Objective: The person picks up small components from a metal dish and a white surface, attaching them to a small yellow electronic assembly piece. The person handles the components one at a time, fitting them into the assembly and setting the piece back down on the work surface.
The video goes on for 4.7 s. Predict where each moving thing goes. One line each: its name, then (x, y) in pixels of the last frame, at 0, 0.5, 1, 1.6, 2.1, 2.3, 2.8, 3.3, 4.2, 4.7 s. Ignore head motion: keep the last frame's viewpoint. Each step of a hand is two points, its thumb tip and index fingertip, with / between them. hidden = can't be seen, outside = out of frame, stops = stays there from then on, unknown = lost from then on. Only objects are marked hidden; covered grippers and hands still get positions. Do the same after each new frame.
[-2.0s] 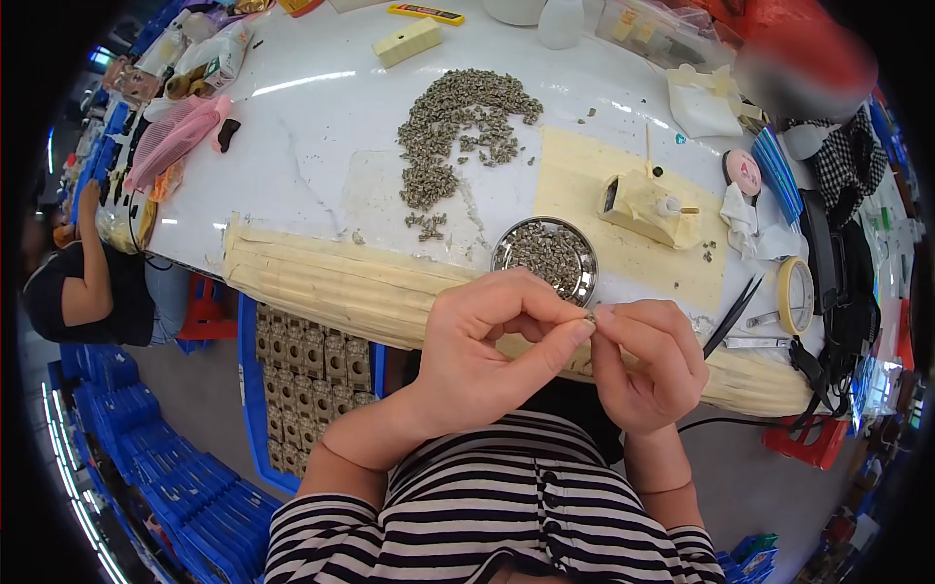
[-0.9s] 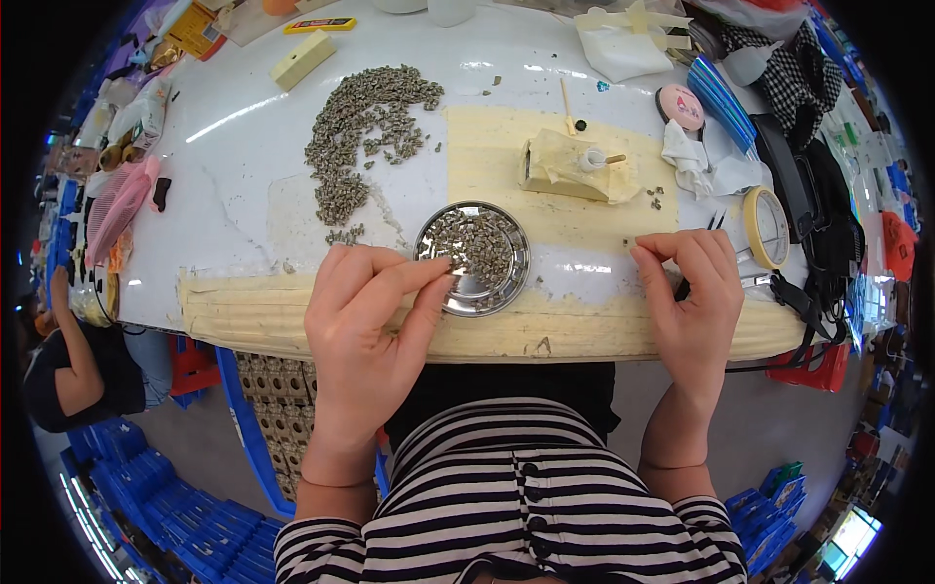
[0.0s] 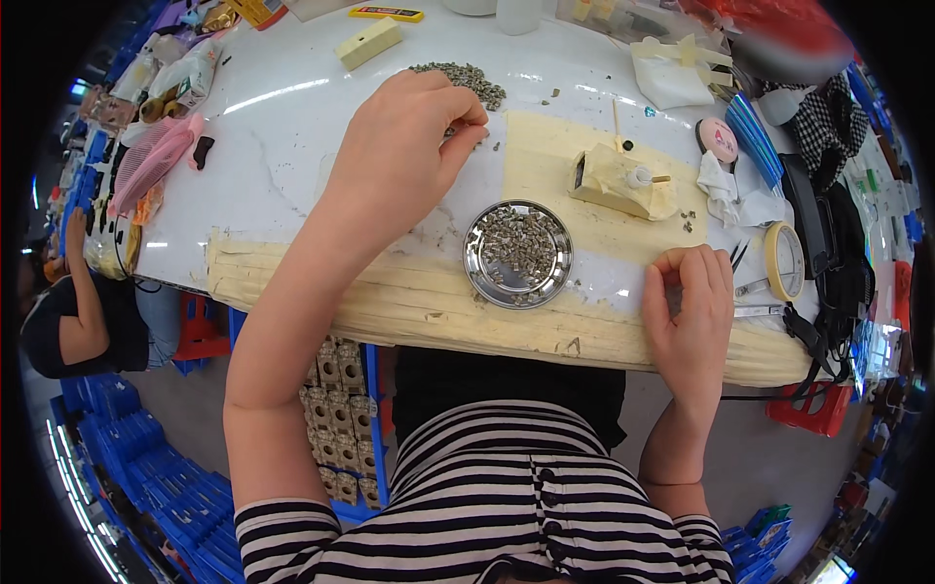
small grey component: hidden hidden hidden hidden hidden hidden hidden hidden (637, 292) (648, 272)
left hand: (475, 128)/(468, 125) (487, 124)/(477, 119) (534, 203)/(538, 189) (561, 306)/(576, 285) (572, 304)/(583, 290) (507, 175)/(509, 162) (493, 143)/(490, 138) (482, 143)/(475, 133) (608, 298)/(603, 286) (574, 301)/(588, 287)
right hand: (655, 273)/(667, 275) (656, 280)/(665, 277) (663, 277)/(667, 273) (663, 274)/(664, 261) (648, 275)/(650, 263) (648, 276)/(652, 260) (650, 272)/(657, 263) (651, 273)/(657, 264) (632, 292)/(649, 290) (648, 282)/(655, 271)

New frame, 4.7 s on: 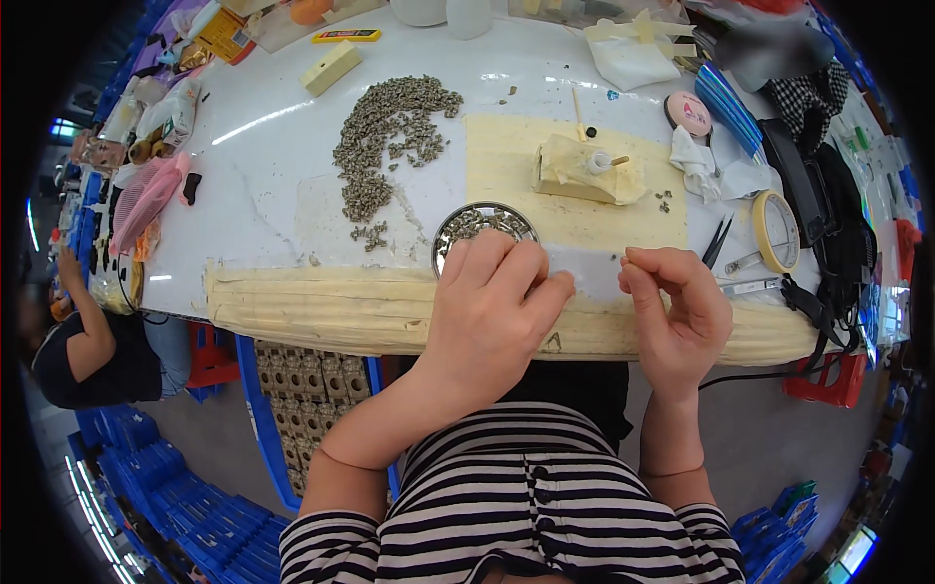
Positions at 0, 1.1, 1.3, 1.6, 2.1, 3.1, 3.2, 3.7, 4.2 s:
small grey component: (624, 258) (578, 261) (567, 261) (570, 263) (580, 269) (570, 271) stops
left hand: (552, 296)/(564, 281) (560, 274)/(572, 260) (552, 272)/(559, 259) (553, 272)/(561, 266) (556, 283)/(562, 267) (550, 288)/(555, 269) (550, 287)/(553, 268) (550, 291)/(552, 274) (553, 297)/(559, 278)
right hand: (625, 269)/(631, 256) (585, 264)/(582, 241) (573, 265)/(571, 241) (572, 269)/(569, 247) (578, 277)/(583, 259) (570, 271)/(574, 255) (572, 270)/(575, 255) (571, 273)/(576, 263) (571, 273)/(578, 264)

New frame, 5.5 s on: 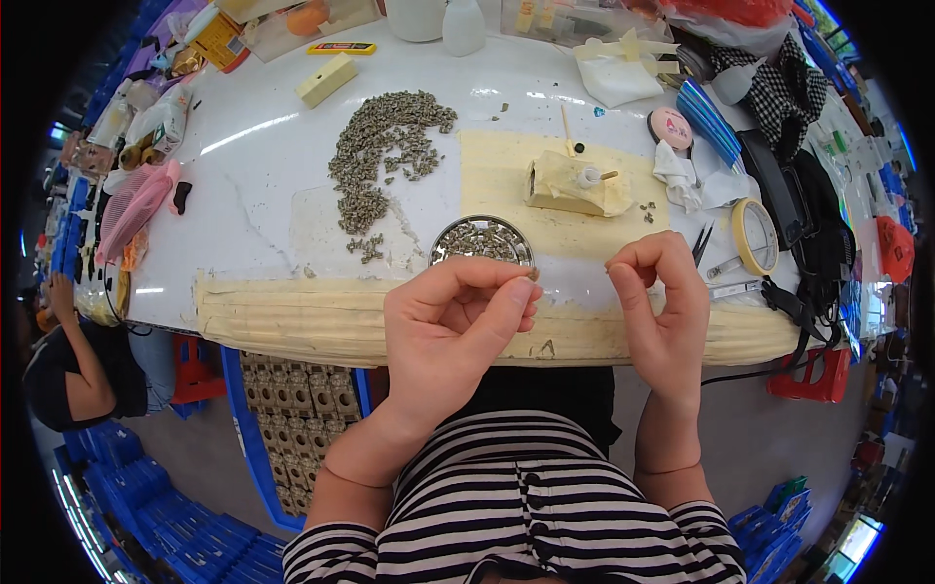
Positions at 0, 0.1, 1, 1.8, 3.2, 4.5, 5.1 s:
wooden-handled glue needle: (609, 175) (609, 175) (609, 175) (613, 176) (597, 269) stops
small grey component: (608, 269) (602, 278) (557, 290) hidden hidden hidden hidden
small grey component: (533, 273) (556, 272) (553, 265) (535, 245) (537, 255) stops
left hand: (518, 289)/(525, 273) (537, 290)/(546, 273) (542, 287)/(544, 261) (526, 269)/(522, 245) (528, 279)/(526, 251) stops
right hand: (610, 272)/(618, 271) (604, 279)/(606, 281) (558, 291)/(565, 286) (623, 183)/(629, 167) (601, 265)/(605, 252) (605, 269)/(606, 253) (612, 269)/(612, 254)

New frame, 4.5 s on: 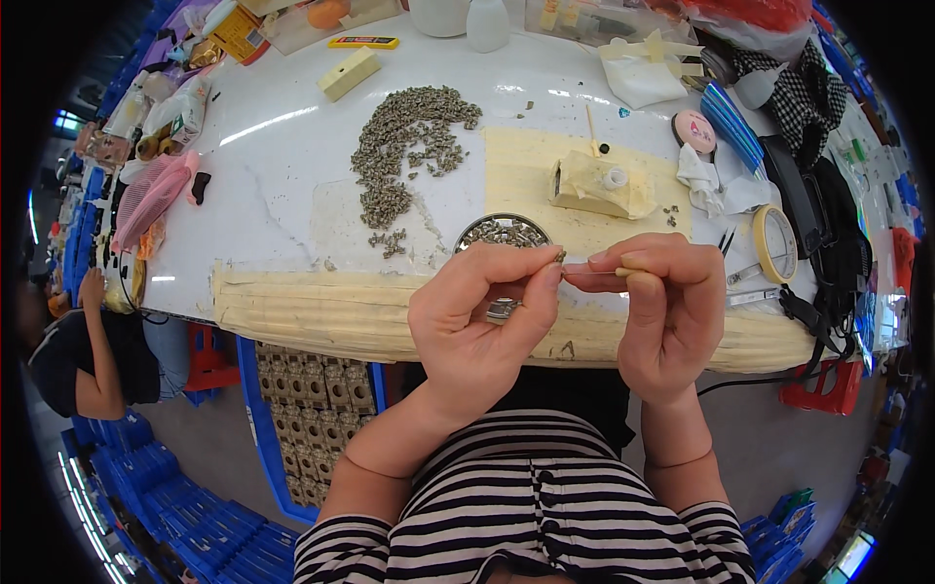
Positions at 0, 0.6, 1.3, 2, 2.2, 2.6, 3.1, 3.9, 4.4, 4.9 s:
wooden-handled glue needle: (619, 272) (622, 271) (645, 171) (634, 176) stops
small grey component: hidden hidden hidden (565, 287) (568, 283) (578, 271) (582, 273) stops
small grey component: (561, 255) (562, 255) (558, 254) (561, 263) (562, 262) (572, 269) (577, 273) stops
left hand: (548, 280)/(550, 251) (548, 280)/(550, 251) (545, 279)/(550, 252) (549, 286)/(551, 258) (548, 287)/(553, 260) (555, 286)/(557, 262) (553, 283)/(565, 259) stops
right hand: (629, 273)/(630, 257) (636, 274)/(635, 258) (652, 171)/(663, 166) (567, 293)/(572, 279) (570, 289)/(579, 277) (579, 282)/(589, 272) (582, 285)/(592, 272) (581, 285)/(588, 273) stops

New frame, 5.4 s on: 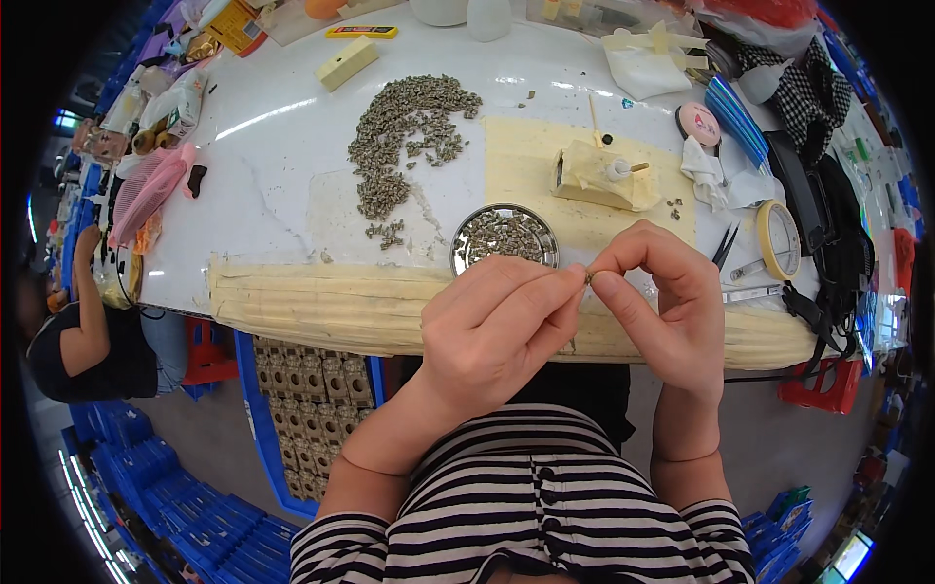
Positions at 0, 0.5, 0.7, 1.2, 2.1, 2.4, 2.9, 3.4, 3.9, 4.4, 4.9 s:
small grey component: (590, 276) (585, 279) (581, 276) (584, 280) (586, 279) (607, 273) (603, 272) (599, 282) (585, 290) (568, 301) (589, 289)
left hand: (563, 285)/(576, 269) (559, 292)/(572, 277) (559, 288)/(568, 272) (563, 291)/(567, 281) (565, 287)/(569, 279) (551, 278)/(561, 268) (548, 279)/(568, 271) (554, 293)/(572, 277) (552, 305)/(565, 283) (535, 311)/(549, 293) (559, 301)/(566, 274)
right hand: (598, 281)/(602, 277) (596, 283)/(602, 278) (591, 282)/(599, 278) (599, 285)/(605, 281) (596, 283)/(605, 279) (612, 275)/(622, 273) (611, 273)/(621, 272) (603, 285)/(614, 274) (591, 297)/(599, 281) (577, 302)/(593, 295) (587, 298)/(593, 287)

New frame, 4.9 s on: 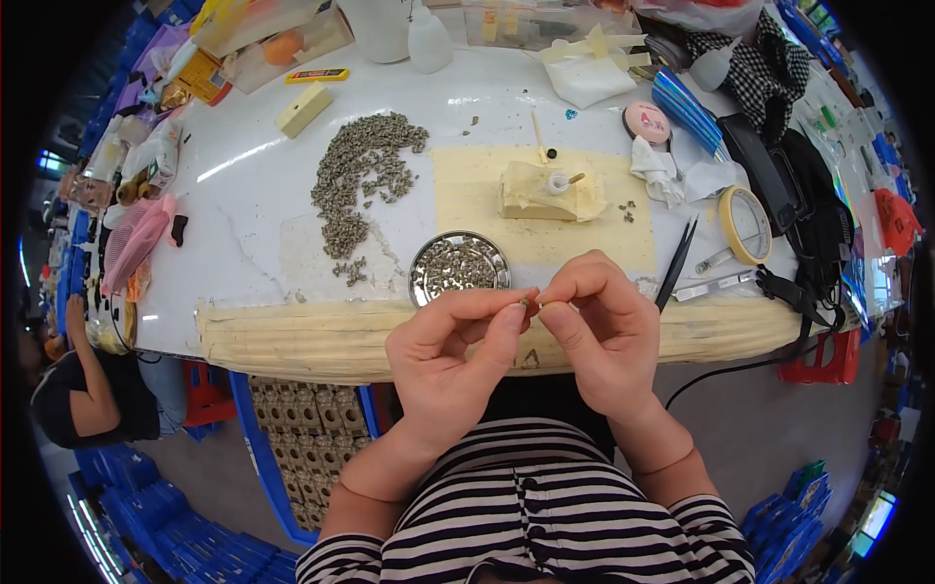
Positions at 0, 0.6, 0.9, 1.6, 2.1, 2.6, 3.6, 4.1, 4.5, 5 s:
small grey component: (539, 304) (537, 300) (539, 299) (528, 286) (518, 300) (514, 320) (510, 312) (509, 299) (510, 307) (510, 314)
left hand: (511, 319)/(516, 293) (524, 319)/(521, 296) (526, 318)/(519, 297) (510, 312)/(510, 285) (506, 319)/(506, 300) (501, 331)/(499, 314) (492, 321)/(494, 307) (492, 313)/(496, 295) (491, 318)/(494, 296) (487, 320)/(495, 304)
right hand: (539, 313)/(542, 301) (538, 311)/(544, 295) (542, 308)/(545, 296) (535, 318)/(529, 283) (534, 326)/(522, 296) (532, 339)/(519, 315) (531, 343)/(514, 308) (531, 336)/(513, 296) (530, 337)/(514, 303) (526, 336)/(514, 312)

